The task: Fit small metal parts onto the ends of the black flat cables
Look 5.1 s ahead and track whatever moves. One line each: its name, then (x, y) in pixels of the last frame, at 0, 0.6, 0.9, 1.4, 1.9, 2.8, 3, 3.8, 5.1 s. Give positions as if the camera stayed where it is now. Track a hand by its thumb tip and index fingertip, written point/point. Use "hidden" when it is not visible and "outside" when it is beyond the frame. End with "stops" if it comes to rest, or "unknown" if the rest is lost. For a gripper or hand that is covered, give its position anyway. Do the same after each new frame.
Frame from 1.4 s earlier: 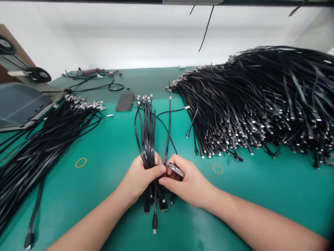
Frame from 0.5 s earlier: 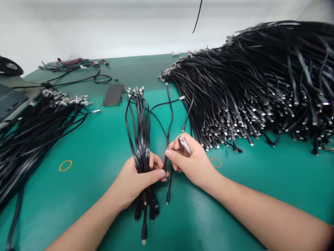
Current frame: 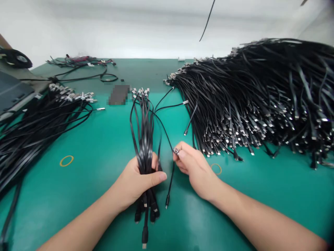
bundle of black flat cables: (145, 153) (144, 152) (144, 152) (145, 152) (146, 153) (146, 152) (146, 153) (139, 151) (143, 152)
small metal clipper: (177, 151) (165, 165) (165, 165) (166, 166) (165, 167) (169, 156) (167, 158) (168, 167) (172, 175)
left hand: (167, 172)/(151, 169) (167, 170)/(152, 171) (167, 171)/(152, 171) (167, 170)/(153, 171) (167, 172)/(156, 172) (167, 172)/(155, 171) (167, 173)/(155, 171) (159, 162)/(155, 161) (154, 165)/(159, 156)
right hand: (174, 151)/(175, 162) (165, 165)/(169, 174) (165, 165)/(170, 174) (165, 168)/(171, 176) (165, 169)/(171, 177) (169, 155)/(169, 165) (167, 157)/(169, 166) (160, 171)/(152, 165) (159, 179)/(153, 179)

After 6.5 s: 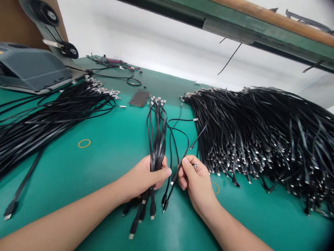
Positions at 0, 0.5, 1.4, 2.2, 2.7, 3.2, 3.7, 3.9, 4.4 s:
small metal clipper: (195, 167) (192, 164) (184, 162) (182, 162) (181, 164) (175, 169) stops
single black flat cable: (187, 145) (189, 145) (181, 137) (175, 135) (169, 136) stops
left hand: (174, 169)/(165, 168) (174, 178)/(166, 170) (172, 164)/(171, 163) (176, 176)/(173, 179) (176, 175)/(167, 174) (174, 173)/(167, 173) stops
right hand: (184, 157)/(183, 168) (183, 158)/(178, 163) (177, 162)/(174, 165) (187, 163)/(174, 163) (185, 167)/(179, 160) (180, 172)/(174, 164) (179, 174)/(172, 165) stops

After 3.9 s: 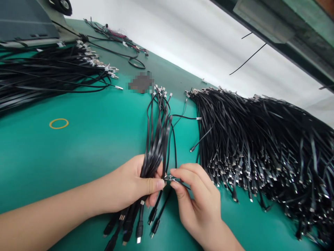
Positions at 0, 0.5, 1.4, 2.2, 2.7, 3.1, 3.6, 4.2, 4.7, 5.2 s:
bundle of black flat cables: (153, 155) (153, 155) (154, 154) (152, 153) (154, 158) (153, 156) (154, 163) (152, 157) (152, 155) (151, 149)
small metal clipper: (171, 178) (171, 180) (181, 196) (181, 200) (172, 196) (181, 186) (170, 192) (186, 176) (184, 172) (197, 162)
single black flat cable: hidden hidden hidden hidden hidden hidden hidden (185, 147) (183, 145) (200, 143)
left hand: (169, 183)/(161, 183) (169, 182)/(161, 184) (171, 184)/(160, 183) (166, 168)/(160, 177) (170, 177)/(166, 170) (172, 178)/(165, 173) (173, 188)/(159, 180) (173, 177)/(170, 167) (169, 168)/(167, 169) (166, 167)/(165, 164)
right hand: (176, 184)/(171, 173) (177, 183)/(172, 176) (180, 207)/(174, 194) (183, 209)/(176, 199) (176, 200)/(164, 198) (170, 188)/(170, 187) (154, 196)/(157, 195) (172, 174)/(173, 179) (173, 171)/(171, 176) (189, 160)/(184, 161)

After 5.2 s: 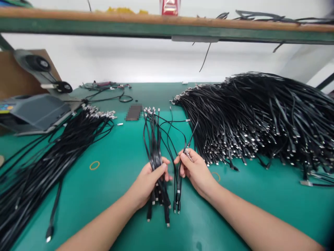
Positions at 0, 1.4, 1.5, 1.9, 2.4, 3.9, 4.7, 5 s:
small metal clipper: (187, 153) (176, 164) (175, 164) (175, 166) (174, 167) (186, 164) (173, 173) (168, 182)
single black flat cable: (185, 139) (172, 138) (172, 137) (169, 136) (170, 136) (183, 135) hidden hidden
left hand: (168, 165)/(168, 164) (172, 169)/(169, 169) (171, 169)/(168, 170) (171, 169)/(166, 168) (171, 169)/(166, 168) (175, 172)/(169, 172) (168, 172)/(171, 165) (168, 165)/(170, 162)
right hand: (181, 154)/(180, 156) (177, 168)/(174, 163) (177, 169)/(174, 163) (175, 171)/(174, 167) (174, 172)/(172, 168) (186, 167)/(181, 162) (175, 174)/(172, 176) (169, 183)/(166, 184)

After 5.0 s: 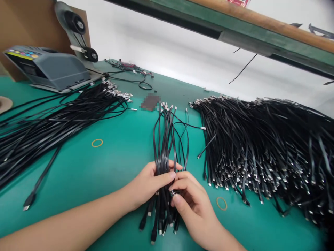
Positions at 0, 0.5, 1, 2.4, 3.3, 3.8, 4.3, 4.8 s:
bundle of black flat cables: (162, 162) (164, 162) (164, 161) (167, 167) (164, 162) stops
small metal clipper: (173, 193) (181, 195) (170, 197) (195, 169) (187, 172) (186, 176) stops
left hand: (179, 173)/(180, 169) (173, 163)/(181, 164) (178, 166)/(183, 167) (182, 191)/(170, 186) (180, 175)/(174, 172) (181, 176)/(177, 177) (181, 178)/(180, 177) (181, 179)/(177, 181)
right hand: (175, 195)/(170, 194) (181, 195)/(175, 194) (170, 202)/(166, 202) (194, 170)/(192, 167) (188, 176)/(187, 170) (187, 178)/(185, 175) (186, 180)/(183, 174) (186, 181)/(183, 177)

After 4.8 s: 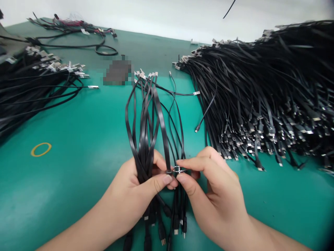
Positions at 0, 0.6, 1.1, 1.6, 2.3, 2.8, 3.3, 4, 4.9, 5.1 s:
bundle of black flat cables: (144, 155) (143, 155) (143, 155) (148, 157) (141, 149) (140, 152) (138, 152) (147, 163) (144, 163) (145, 166)
small metal clipper: (178, 169) (176, 172) (176, 172) (199, 160) (161, 200) outside (172, 200) (183, 161) (182, 201) (173, 241)
left hand: (175, 172)/(169, 177) (175, 172)/(171, 174) (175, 173)/(169, 174) (176, 179)/(165, 181) (167, 166)/(157, 162) (168, 164)/(159, 158) (162, 162)/(158, 140) (158, 190)/(170, 151) (146, 171)/(170, 156) (145, 159)/(172, 159)
right hand: (183, 173)/(177, 172) (181, 175)/(175, 170) (179, 175)/(175, 173) (200, 167)/(197, 157) (168, 203)/(158, 208) outside (165, 235)/(150, 229) (180, 167)/(174, 164) (164, 209)/(162, 208) (157, 248)/(146, 248)

